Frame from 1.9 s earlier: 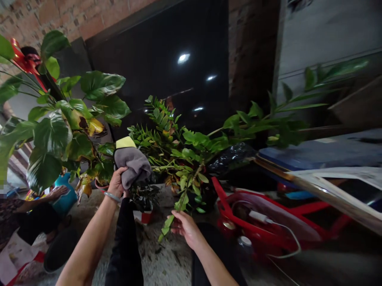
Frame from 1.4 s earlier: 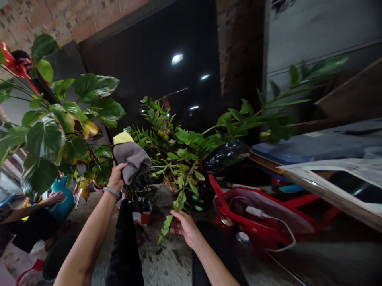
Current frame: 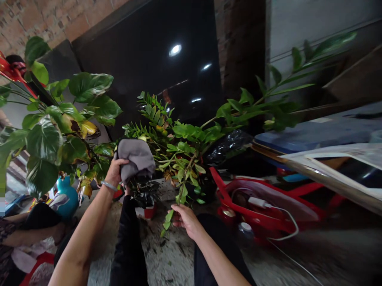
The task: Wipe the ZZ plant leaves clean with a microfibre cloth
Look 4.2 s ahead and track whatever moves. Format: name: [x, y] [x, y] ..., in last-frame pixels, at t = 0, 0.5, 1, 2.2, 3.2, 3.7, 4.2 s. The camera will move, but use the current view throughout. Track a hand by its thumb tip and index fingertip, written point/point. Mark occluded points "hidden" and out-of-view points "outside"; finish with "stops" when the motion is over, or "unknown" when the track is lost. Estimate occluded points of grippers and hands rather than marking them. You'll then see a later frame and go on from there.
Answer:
grey and yellow microfibre cloth: [135, 158] [137, 178] [136, 169] [166, 199] [135, 189] [123, 184] [126, 177]
left hand: [129, 163]/[127, 155] [129, 180]/[130, 173] [129, 173]/[129, 165] [162, 206]/[160, 198] unknown
right hand: [170, 206]/[172, 208] [171, 207]/[173, 209] [170, 207]/[172, 209] [173, 179]/[172, 180] [180, 189]/[180, 190] stops

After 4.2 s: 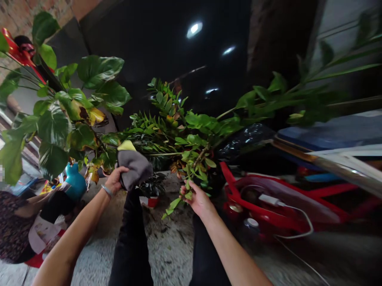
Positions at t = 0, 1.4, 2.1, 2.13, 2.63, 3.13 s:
grey and yellow microfibre cloth: [134, 165] [139, 145] [157, 165] [163, 173] [144, 170] [124, 166]
left hand: [130, 170]/[130, 165] [137, 151]/[135, 148] [158, 169]/[155, 164] [160, 174]/[156, 168] [141, 173]/[139, 168] [126, 173]/[126, 171]

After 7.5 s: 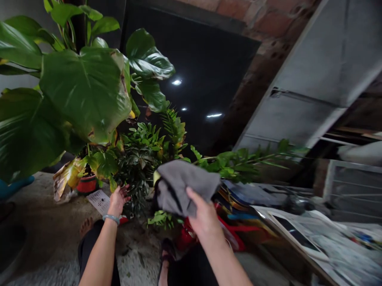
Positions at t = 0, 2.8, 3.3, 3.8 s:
grey and yellow microfibre cloth: [184, 188] [169, 188] [153, 193] [164, 203]
left hand: [121, 186]/[123, 184] [128, 191]/[125, 193] [123, 191]/[121, 191] [126, 195]/[123, 190]
right hand: [183, 189]/[185, 185] [169, 194]/[170, 185] [153, 196]/[156, 191] [174, 197]/[175, 192]

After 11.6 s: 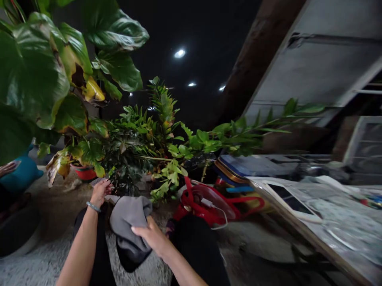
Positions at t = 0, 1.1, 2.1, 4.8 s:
grey and yellow microfibre cloth: [131, 226] [207, 218] [161, 225] [123, 196]
left hand: [112, 181]/[109, 183] [137, 189]/[138, 186] [134, 191]/[135, 188] unknown
right hand: [135, 228]/[137, 219] [208, 219]/[209, 214] [169, 232]/[169, 222] [122, 192]/[124, 189]

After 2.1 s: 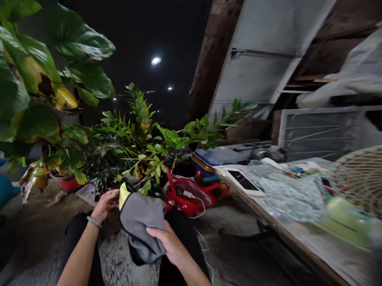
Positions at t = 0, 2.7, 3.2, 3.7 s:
grey and yellow microfibre cloth: [142, 222] [102, 200] [119, 187] [104, 174]
right hand: [148, 228]/[150, 218] [101, 197]/[104, 193] [116, 182]/[117, 181] [100, 179]/[103, 177]

